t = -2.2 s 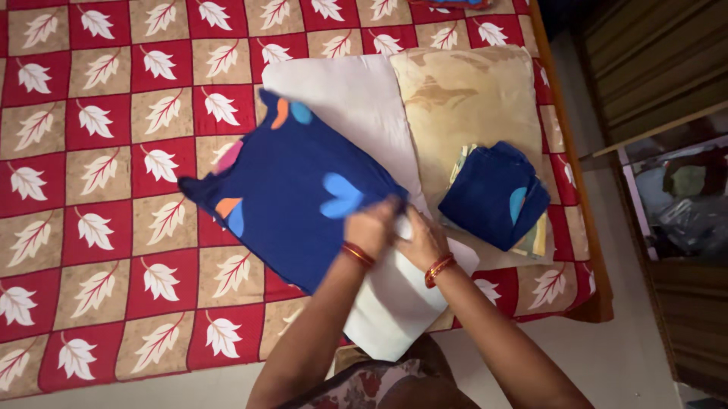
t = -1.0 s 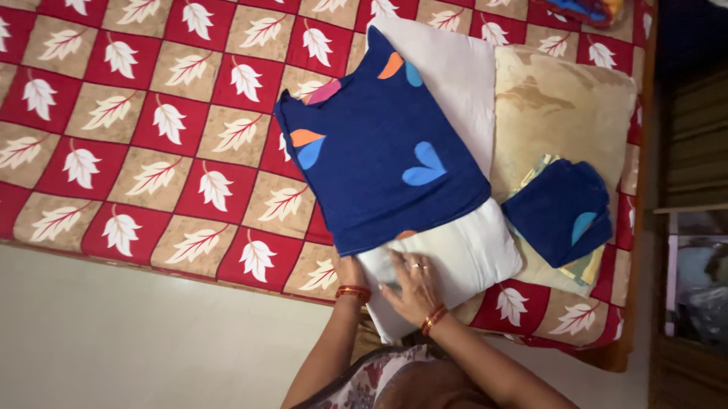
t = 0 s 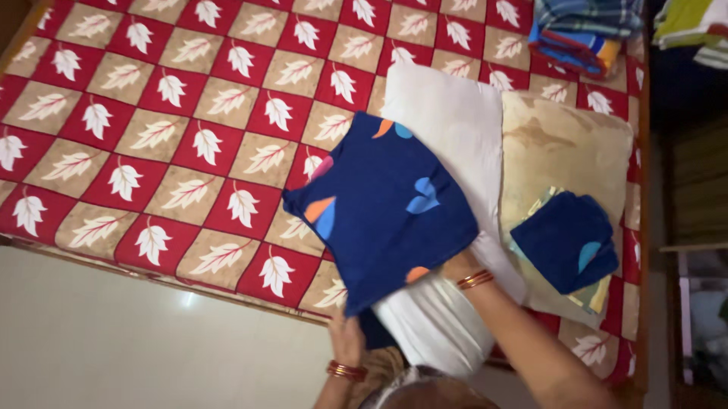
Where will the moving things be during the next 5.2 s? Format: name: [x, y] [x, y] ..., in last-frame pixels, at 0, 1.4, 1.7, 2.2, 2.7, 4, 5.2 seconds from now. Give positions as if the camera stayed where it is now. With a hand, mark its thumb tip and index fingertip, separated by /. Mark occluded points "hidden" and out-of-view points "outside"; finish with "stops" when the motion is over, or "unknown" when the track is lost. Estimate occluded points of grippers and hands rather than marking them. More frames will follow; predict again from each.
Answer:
white pillow: [438, 312] [458, 326] [437, 306] [476, 350] [417, 328] [404, 351] [508, 247]
navy pillowcase with hearts: [384, 207] [422, 208] [403, 199] [419, 171] [433, 207] [418, 224] [429, 112]
left hand: [353, 311]/[355, 295] [403, 292]/[403, 281] [356, 290]/[353, 279] [461, 242]/[470, 226] [462, 313]/[461, 288] [323, 323]/[333, 312] [206, 168]/[195, 188]
right hand: [419, 248]/[415, 229] [491, 267]/[489, 252] [457, 291]/[457, 281] [458, 281]/[456, 233] [461, 294]/[466, 273] [450, 320]/[449, 316] [715, 116]/[693, 115]

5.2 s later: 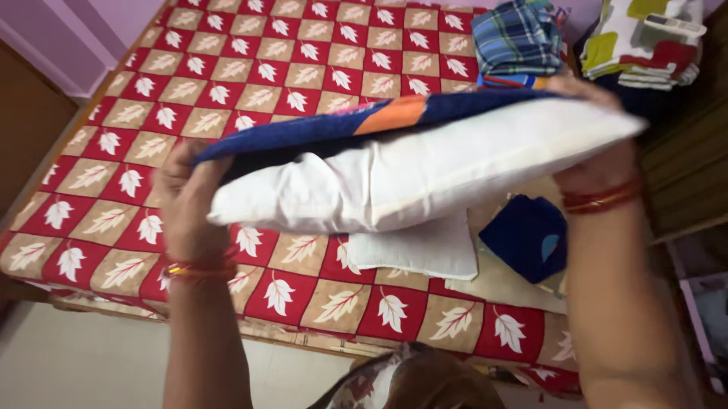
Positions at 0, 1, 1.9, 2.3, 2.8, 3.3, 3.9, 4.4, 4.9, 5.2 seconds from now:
white pillow: [415, 173] [340, 216] [481, 275] [480, 290] [462, 280] [480, 295] [458, 294] [430, 293] [449, 261] [402, 208]
navy pillowcase with hearts: [375, 119] [355, 161] [383, 220] [387, 223] [391, 213] [409, 218] [393, 218] [382, 212] [353, 223] [316, 231]
left hand: [223, 157]/[216, 169] [279, 235]/[277, 232] [460, 231]/[462, 221] [461, 255]/[454, 235] [450, 215]/[457, 200] [466, 266]/[468, 245] [407, 302]/[401, 296] [375, 298]/[365, 293] [391, 313]/[397, 299] [374, 304]/[375, 298]
right hand: [554, 90]/[541, 92] [450, 107]/[449, 123] [510, 358]/[509, 359] [505, 290]/[509, 289] [470, 308]/[480, 277] [487, 282]/[487, 273] [453, 305]/[447, 300] [442, 288]/[427, 288] [423, 265]/[392, 273] [385, 235]/[379, 239]

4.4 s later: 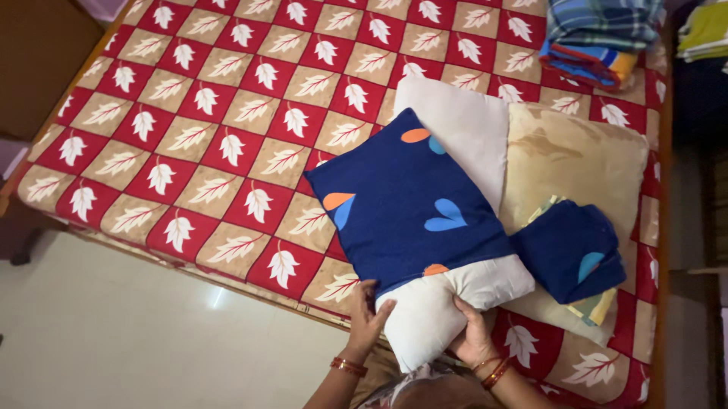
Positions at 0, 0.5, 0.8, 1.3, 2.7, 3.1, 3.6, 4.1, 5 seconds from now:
white pillow: [444, 301] [470, 272] [426, 202] [444, 249] [365, 285] [360, 277] [423, 315] [412, 256] [465, 240]
navy pillowcase with hearts: [404, 204] [368, 221] [325, 226] [343, 240] [313, 236] [307, 234] [340, 236] [329, 219] [382, 223]
left hand: [382, 297]/[373, 290] [396, 328]/[405, 315] [379, 315]/[381, 310] [395, 273]/[381, 261] [356, 255]/[348, 226] [347, 246]/[338, 220] [418, 258]/[416, 236] [370, 200]/[359, 185] [455, 290]/[475, 272]
right hand: [457, 299]/[441, 293] [440, 272]/[405, 274] [403, 230]/[396, 232] [428, 253]/[428, 247] [389, 254]/[383, 250] [430, 250]/[435, 248] [425, 266]/[412, 241] [475, 267]/[473, 238] [483, 265]/[489, 261]

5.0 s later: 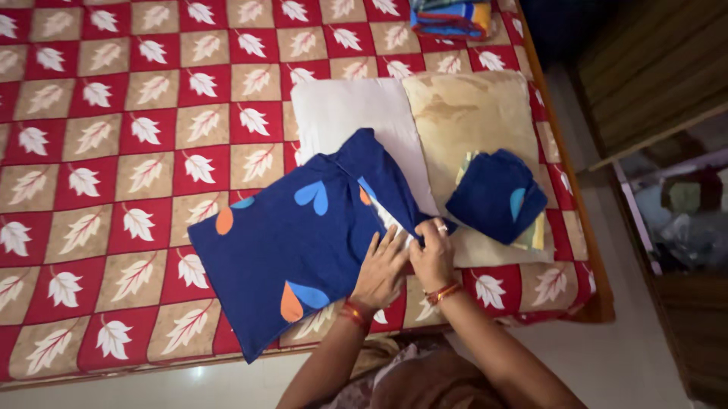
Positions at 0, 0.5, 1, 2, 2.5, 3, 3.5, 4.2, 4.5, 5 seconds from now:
navy pillowcase with hearts: [307, 239] [307, 239] [321, 246] [337, 240] [329, 246] [325, 264] [323, 257] [331, 254] [323, 262] [328, 262]
left hand: [400, 271]/[410, 247] [377, 263]/[380, 262] [317, 288]/[321, 290] [275, 351]/[278, 352] [224, 371]/[238, 383] [233, 355]/[221, 357] [386, 333]/[385, 294] [361, 305]/[357, 301] [405, 297]/[392, 301] [337, 327]/[346, 333]
right hand: [414, 239]/[416, 233] [408, 249]/[415, 239] [421, 241]/[420, 230] [380, 266]/[382, 259] [437, 238]/[442, 232] [433, 262]/[443, 247] [371, 186]/[380, 185] [450, 335]/[448, 328] [433, 248]/[444, 240] [412, 258]/[411, 257]

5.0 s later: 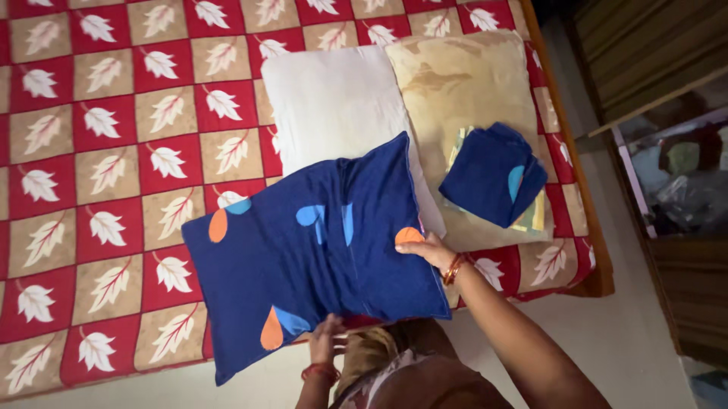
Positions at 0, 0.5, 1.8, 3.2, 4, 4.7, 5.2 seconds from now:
navy pillowcase with hearts: [313, 252] [171, 211] [186, 170] [173, 190] stops
navy pillowcase with hearts: [493, 174] [493, 174] [493, 174] [459, 172] [384, 222] [369, 241] [362, 172]
left hand: [327, 316]/[337, 321] [143, 264]/[174, 226] [239, 225]/[247, 228] [407, 181]/[403, 156] [387, 195]/[393, 194] [361, 228]/[364, 214] [199, 218]/[168, 187]
right hand: [401, 245]/[399, 243] [289, 309]/[274, 280] [413, 270]/[407, 264] [497, 183]/[500, 166] [432, 196]/[420, 177] [390, 181]/[387, 175] [581, 23]/[577, 25]

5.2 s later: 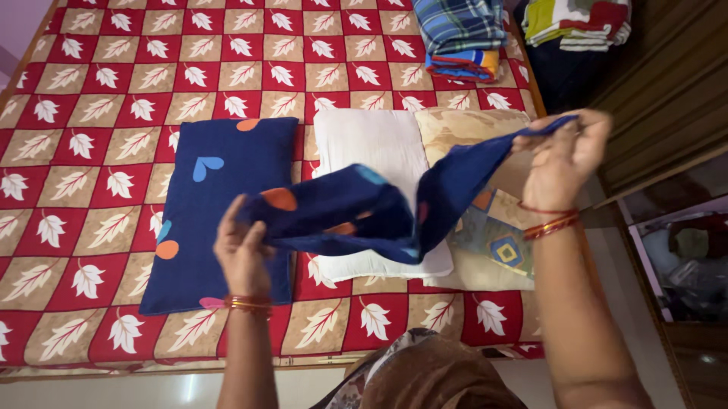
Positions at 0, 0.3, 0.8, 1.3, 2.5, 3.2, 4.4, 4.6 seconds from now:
navy pillowcase with hearts: [392, 210] [380, 184] [368, 312] [294, 169] [305, 203] [341, 224] [237, 237] [242, 236]
left hand: [263, 226]/[245, 199] [184, 211]/[187, 212] [205, 254]/[215, 259] [33, 241]/[42, 234] [286, 316]/[285, 316] [193, 275]/[221, 258] [240, 359]/[255, 355] [262, 358]/[276, 357]
right hand: [567, 116]/[565, 117] [572, 59]/[575, 55] [485, 316]/[485, 305] [487, 70]/[491, 69] [293, 319]/[276, 291] [380, 183]/[369, 177] [366, 251]/[347, 246] [373, 255]/[363, 240]

